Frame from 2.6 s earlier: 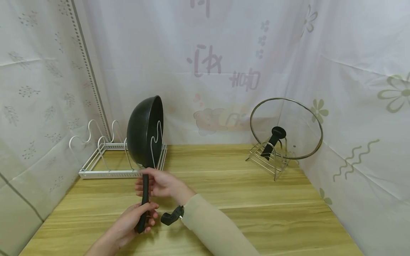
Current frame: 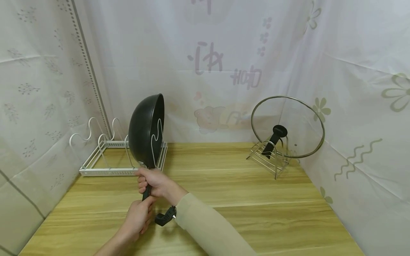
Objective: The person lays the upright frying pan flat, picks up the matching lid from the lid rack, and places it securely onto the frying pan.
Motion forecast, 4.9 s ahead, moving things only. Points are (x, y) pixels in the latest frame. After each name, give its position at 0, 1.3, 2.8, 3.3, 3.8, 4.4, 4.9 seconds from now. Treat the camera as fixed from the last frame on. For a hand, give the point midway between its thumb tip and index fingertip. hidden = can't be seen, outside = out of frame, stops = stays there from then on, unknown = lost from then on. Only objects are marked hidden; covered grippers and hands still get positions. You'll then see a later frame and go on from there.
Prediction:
black frying pan: (147, 134) (146, 130) (140, 115) (138, 111) (137, 107) (138, 104) (143, 104)
right hand: (133, 177) (132, 175) (128, 170) (128, 171) (127, 170) (129, 168) (132, 166)

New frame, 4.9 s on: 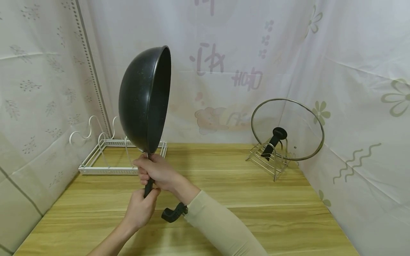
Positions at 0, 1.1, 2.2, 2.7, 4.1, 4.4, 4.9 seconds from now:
black frying pan: (145, 103) (160, 106) (178, 116) (183, 119) (191, 129) (194, 132) (199, 135)
left hand: (148, 200) (155, 199) (157, 194) (157, 192) (164, 191) (168, 191) (174, 191)
right hand: (132, 165) (145, 162) (160, 155) (163, 155) (172, 158) (175, 159) (181, 161)

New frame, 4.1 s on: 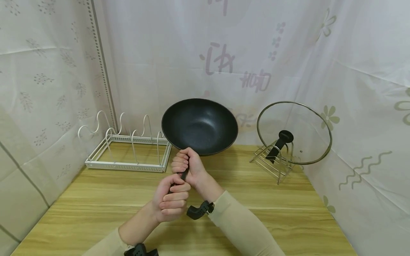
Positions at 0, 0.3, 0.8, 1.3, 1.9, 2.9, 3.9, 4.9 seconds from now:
black frying pan: (199, 129) (202, 131) (207, 134) (211, 138) (214, 143) (218, 148) (218, 151) (218, 152)
left hand: (171, 188) (174, 189) (180, 189) (186, 191) (192, 195) (197, 199) (197, 201) (200, 201)
right hand: (178, 156) (182, 157) (187, 160) (192, 163) (196, 166) (201, 171) (201, 174) (198, 174)

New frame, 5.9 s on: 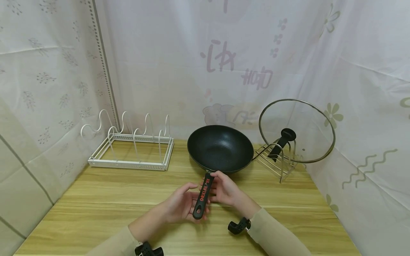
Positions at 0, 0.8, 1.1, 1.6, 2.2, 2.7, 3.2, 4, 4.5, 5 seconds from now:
left hand: (198, 195) (186, 187) (187, 185) (193, 184) (201, 187) (203, 187) (203, 187) (198, 186) (194, 186) (190, 184)
right hand: (201, 179) (217, 186) (226, 183) (246, 161) (250, 151) (249, 150) (249, 149) (249, 151) (248, 153) (248, 155)

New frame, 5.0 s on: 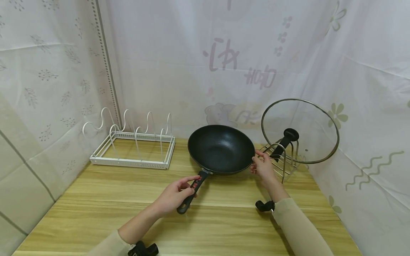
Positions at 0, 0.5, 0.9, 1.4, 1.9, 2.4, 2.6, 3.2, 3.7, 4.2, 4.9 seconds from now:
left hand: (192, 184) (188, 182) (184, 181) (181, 179) (179, 177) (177, 176) (176, 175) (174, 173) (173, 172) (170, 171) (168, 170)
right hand: (250, 154) (250, 156) (249, 158) (249, 159) (249, 159) (248, 161) (248, 161) (248, 162) (247, 164) (246, 165) (244, 166)

